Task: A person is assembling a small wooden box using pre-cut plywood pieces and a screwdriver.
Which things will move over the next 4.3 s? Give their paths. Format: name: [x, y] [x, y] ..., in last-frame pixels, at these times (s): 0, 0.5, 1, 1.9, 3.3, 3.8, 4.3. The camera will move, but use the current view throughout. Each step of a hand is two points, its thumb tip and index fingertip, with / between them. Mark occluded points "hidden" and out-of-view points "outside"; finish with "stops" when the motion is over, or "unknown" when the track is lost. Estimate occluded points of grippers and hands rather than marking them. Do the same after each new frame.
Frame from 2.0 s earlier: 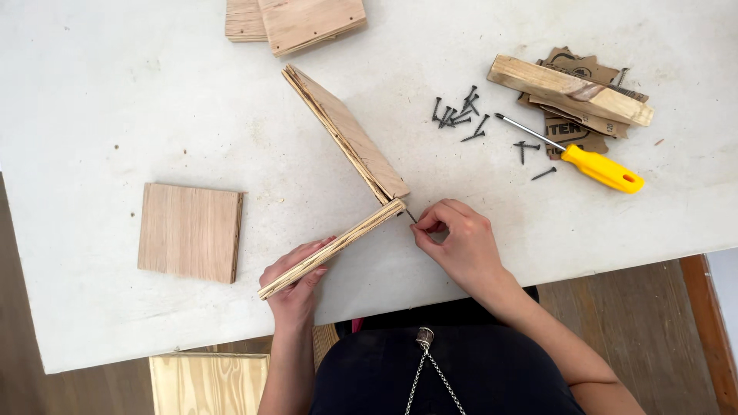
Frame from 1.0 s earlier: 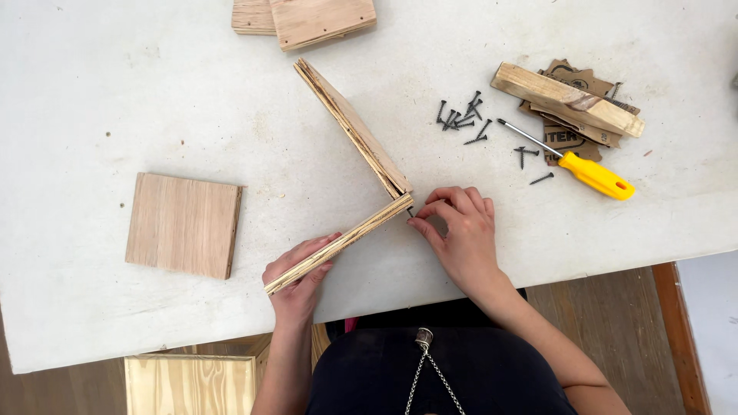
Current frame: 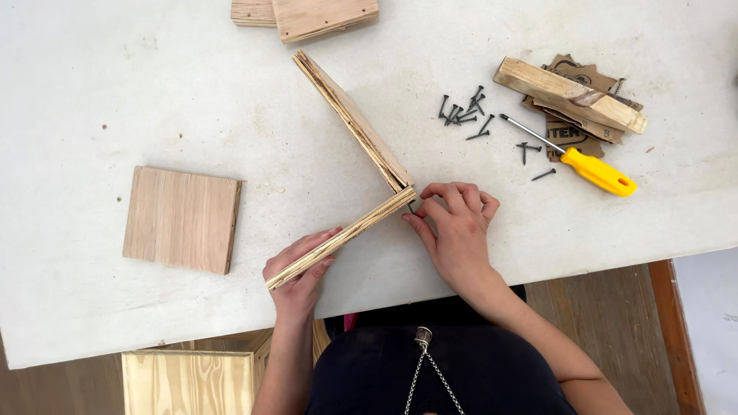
L-shaped plywood panel assembly: [376, 152] [375, 151] [400, 145] [395, 149] [384, 152] stops
black screw: [411, 209] [411, 206] hidden hidden hidden [434, 149] hidden
left hand: [339, 257]/[331, 237] [338, 257]/[330, 237] [315, 183]/[232, 108] [310, 162]/[306, 149] [297, 162]/[297, 143] stops
right hand: [408, 214]/[422, 219] [409, 211]/[421, 214] [435, 180]/[443, 188] [441, 150]/[446, 158] [427, 154]/[434, 149] stops

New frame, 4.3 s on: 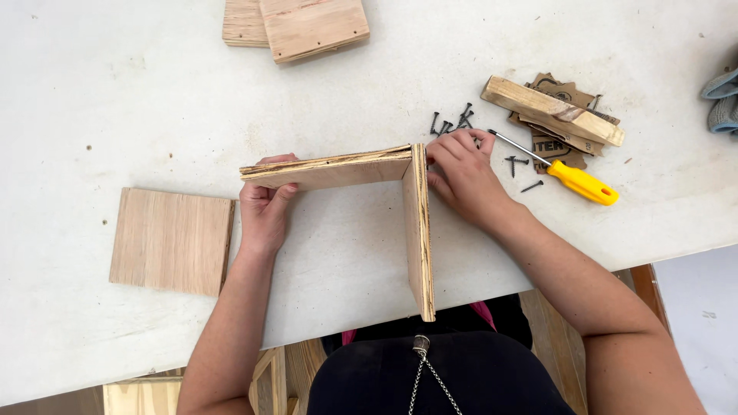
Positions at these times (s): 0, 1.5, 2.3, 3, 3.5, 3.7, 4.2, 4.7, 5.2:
L-shaped plywood panel assembly: [379, 168] [382, 167] [382, 167] [381, 168] [381, 168] [381, 166] [381, 169] [374, 169] [394, 179]
left hand: [294, 179]/[292, 162] [295, 176]/[292, 164] [298, 178]/[288, 167] [297, 176]/[287, 165] [298, 177]/[288, 166] [297, 176]/[287, 165] [296, 179]/[288, 167] [299, 178]/[293, 170] [303, 193]/[295, 184]
right hand: [416, 172]/[429, 167] [424, 165]/[431, 173] [426, 177]/[428, 165] [423, 166]/[436, 165] [416, 170]/[430, 172] [422, 168]/[432, 162] [419, 167]/[430, 166] [419, 168]/[423, 163] [443, 153]/[437, 152]

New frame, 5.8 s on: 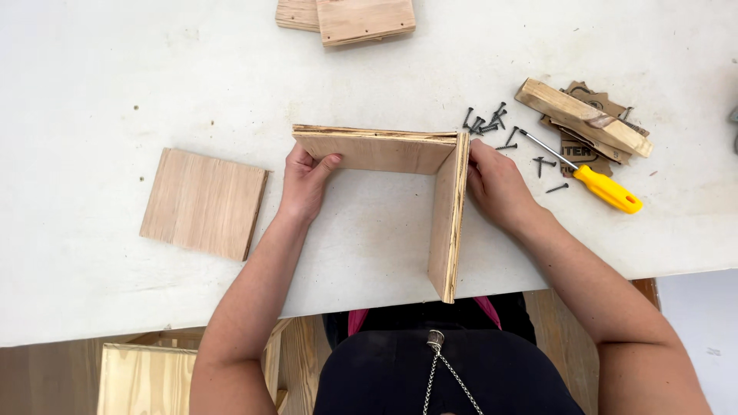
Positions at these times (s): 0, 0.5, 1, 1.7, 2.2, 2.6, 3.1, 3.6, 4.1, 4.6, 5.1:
L-shaped plywood panel assembly: [420, 156] [424, 155] [419, 150] [426, 143] [413, 135] [409, 141] [422, 131] [432, 133] [432, 129] [434, 127] [462, 119]
left hand: [340, 153]/[334, 134] [339, 155]/[338, 141] [340, 153]/[335, 142] [323, 140]/[321, 125] [326, 147]/[305, 112] [337, 160]/[315, 119] [427, 189]/[434, 180] [444, 175]/[445, 158] [445, 171]/[446, 153] [447, 167]/[448, 150] [447, 156]/[471, 130]
right hand: [461, 164]/[464, 167] [468, 162]/[465, 167] [465, 155]/[460, 152] [475, 168]/[474, 165] [449, 175]/[451, 172] [455, 175]/[449, 175] [462, 167]/[458, 166] [463, 161]/[460, 157] [466, 155]/[461, 153] [467, 151]/[463, 149] [473, 142]/[468, 136]

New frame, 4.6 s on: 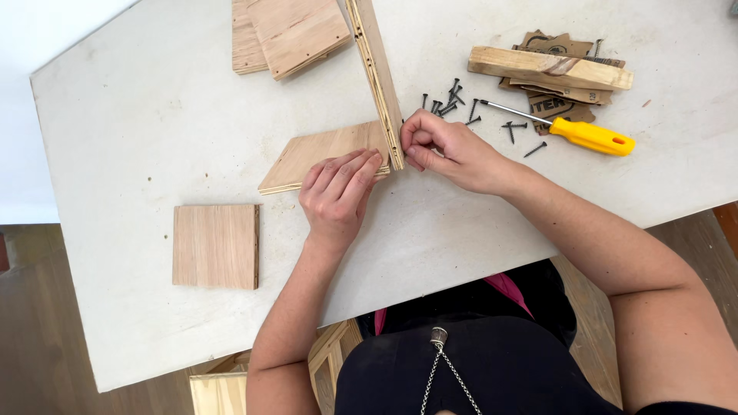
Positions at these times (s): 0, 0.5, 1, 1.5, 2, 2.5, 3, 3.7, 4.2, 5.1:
L-shaped plywood panel assembly: [364, 137] [374, 127] [380, 119] [382, 119] [380, 117] [378, 114] [378, 113] [380, 116] [381, 119] [369, 129]
yellow-handled screwdriver: [573, 133] [573, 133] [573, 133] [573, 133] [573, 133] [573, 133] [573, 133] [573, 133] [573, 133] [525, 111]
left hand: [383, 172]/[380, 156] [374, 164]/[384, 135] [375, 160]/[390, 126] [378, 161]/[388, 127] [378, 162]/[388, 129] [384, 166]/[401, 123] [388, 165]/[401, 127] [379, 167]/[369, 159] [377, 167]/[366, 157] [368, 151]/[359, 160]
right hand: [407, 149]/[404, 147] [403, 141]/[397, 137] [405, 127]/[415, 158] [400, 129]/[418, 157] [400, 146]/[408, 143] [402, 152]/[410, 141] [403, 137]/[421, 164] [399, 146]/[409, 144] [425, 144]/[429, 151] [527, 120]/[522, 100]

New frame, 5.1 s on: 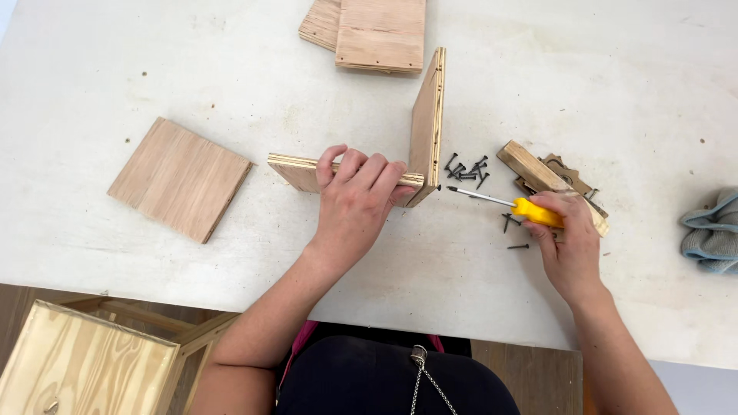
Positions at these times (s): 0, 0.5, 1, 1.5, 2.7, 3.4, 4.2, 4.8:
left hand: [411, 174]/[394, 176] [408, 189]/[395, 178] [408, 189]/[397, 178] [408, 189]/[397, 178] [407, 177]/[392, 181] stops
right hand: [529, 218]/[535, 201] [520, 219]/[530, 203] [524, 214]/[533, 208] [526, 211]/[536, 204] [550, 232]/[569, 208] [545, 222]/[548, 204] [531, 220]/[550, 196] [536, 231]/[548, 217]

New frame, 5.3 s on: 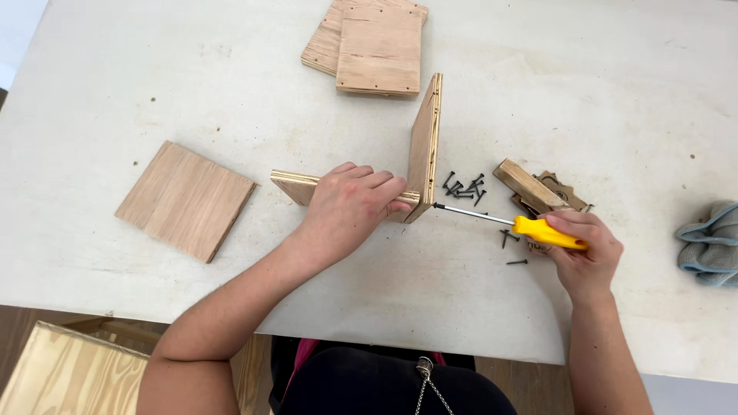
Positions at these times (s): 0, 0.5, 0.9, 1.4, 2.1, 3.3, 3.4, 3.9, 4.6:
yellow-handled screwdriver: [533, 228] [535, 218] [527, 219] [532, 217] [527, 229] [542, 212] [541, 213] [485, 194] [474, 191]
left hand: [412, 200]/[385, 198] [413, 194]/[386, 191] [415, 193]/[386, 192] [414, 191]/[384, 193] [414, 193]/[384, 191] [412, 200]/[397, 191] stops
right hand: [532, 237]/[551, 222] [537, 240]/[563, 211] [531, 240]/[533, 215] [548, 213]/[547, 230] [527, 241]/[538, 219] [535, 204]/[541, 207] [537, 200]/[542, 211] [450, 207]/[451, 194] [436, 200]/[440, 194]

